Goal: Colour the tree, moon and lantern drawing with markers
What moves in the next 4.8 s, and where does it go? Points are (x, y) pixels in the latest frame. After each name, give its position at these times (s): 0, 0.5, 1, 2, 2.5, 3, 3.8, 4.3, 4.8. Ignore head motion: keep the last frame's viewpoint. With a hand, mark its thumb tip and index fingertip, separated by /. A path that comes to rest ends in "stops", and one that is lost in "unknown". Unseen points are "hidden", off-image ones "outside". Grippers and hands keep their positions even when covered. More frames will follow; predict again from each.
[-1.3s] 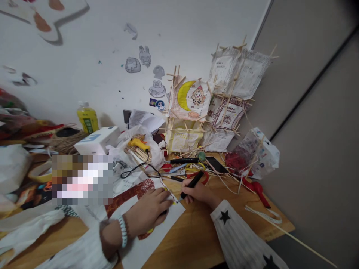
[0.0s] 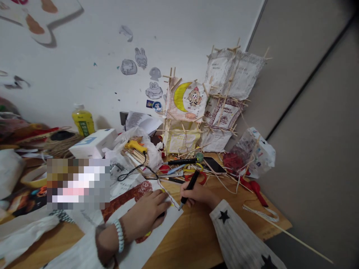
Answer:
black marker: (190, 187) (190, 187) (194, 181) (200, 176) (188, 182) (184, 182) (189, 181) (178, 194) (180, 189)
tree, moon and lantern drawing: (142, 223) (142, 223) (147, 224) (157, 196) (159, 194) (158, 200) (156, 212) (162, 231) (160, 234)
black marker cap: (160, 215) (160, 215) (164, 218) (121, 175) (133, 179) (138, 181) (139, 186) (140, 188) (152, 196)
left hand: (164, 212)/(171, 210) (165, 212)/(171, 209) (170, 216)/(176, 212) (135, 170)/(129, 175) (144, 178)/(139, 178) (154, 180)/(143, 182) (131, 165)/(140, 172) (154, 195)/(151, 197) (155, 201)/(156, 202)
right hand: (182, 196)/(183, 200) (183, 197)/(184, 201) (186, 185)/(186, 189) (184, 172)/(181, 172) (177, 181)/(178, 169) (174, 178)/(176, 170) (179, 184)/(178, 173) (169, 193)/(168, 181) unknown

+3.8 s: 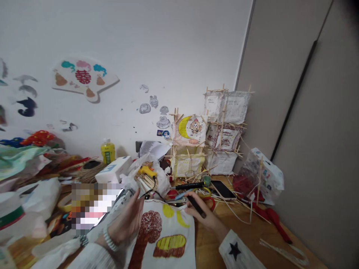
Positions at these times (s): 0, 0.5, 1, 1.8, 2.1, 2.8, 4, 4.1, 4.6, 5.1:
black marker: (196, 206) (186, 221) (188, 216) (192, 209) stops
tree, moon and lantern drawing: (164, 239) (170, 262) (169, 268) outside stops
black marker cap: (150, 210) (150, 213) (161, 223) (166, 220) stops
left hand: (144, 189)/(151, 196) (163, 221)/(160, 224) (164, 229)/(165, 230) (170, 222)/(168, 224) stops
right hand: (186, 210)/(185, 198) (178, 220)/(176, 206) unknown

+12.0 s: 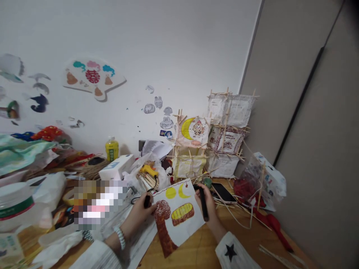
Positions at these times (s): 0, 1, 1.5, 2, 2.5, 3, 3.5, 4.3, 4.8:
black marker: hidden (208, 201) (203, 203) (189, 195) (181, 210) stops
tree, moon and lantern drawing: (178, 214) (181, 213) (180, 236) (182, 245) (180, 253) stops
black marker cap: (147, 201) (148, 201) (150, 208) (157, 212) stops
left hand: (156, 204)/(151, 204) (160, 204)/(151, 204) (157, 216)/(157, 208) (159, 220)/(163, 212) (160, 224)/(160, 211) stops

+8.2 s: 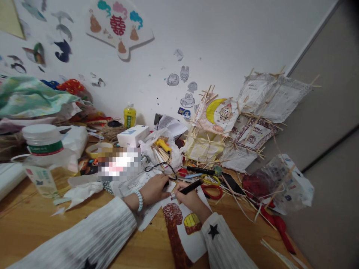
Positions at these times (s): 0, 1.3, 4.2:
black marker: (190, 188) (190, 188) (214, 177)
tree, moon and lantern drawing: (185, 222) (186, 222) (183, 196)
right hand: (176, 193)/(176, 194) (177, 193)/(177, 194) (205, 173)/(205, 170)

